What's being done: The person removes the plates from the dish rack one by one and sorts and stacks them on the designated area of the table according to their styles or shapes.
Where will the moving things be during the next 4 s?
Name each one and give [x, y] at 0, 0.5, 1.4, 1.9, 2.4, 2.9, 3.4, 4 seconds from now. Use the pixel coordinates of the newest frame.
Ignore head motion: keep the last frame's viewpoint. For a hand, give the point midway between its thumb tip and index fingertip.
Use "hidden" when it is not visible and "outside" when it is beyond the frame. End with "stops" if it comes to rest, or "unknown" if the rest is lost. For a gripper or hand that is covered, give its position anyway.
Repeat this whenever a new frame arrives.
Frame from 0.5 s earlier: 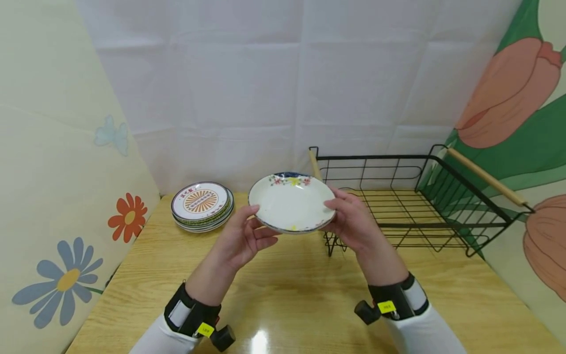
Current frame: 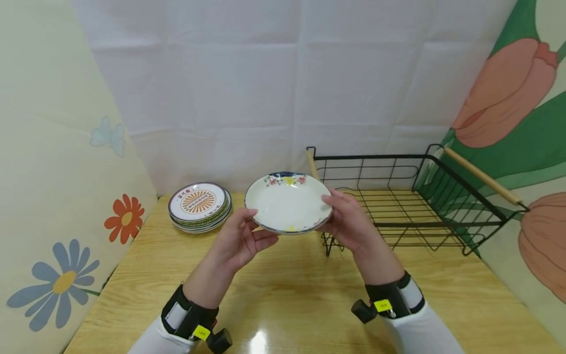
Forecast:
white plate with floral pattern: [288, 203] [279, 191] [206, 174] [190, 196] [191, 197] stops
left hand: [272, 206] [265, 198] [201, 185] [187, 205] stops
right hand: [329, 191] [332, 185] [286, 191] [272, 208] [259, 220] stops

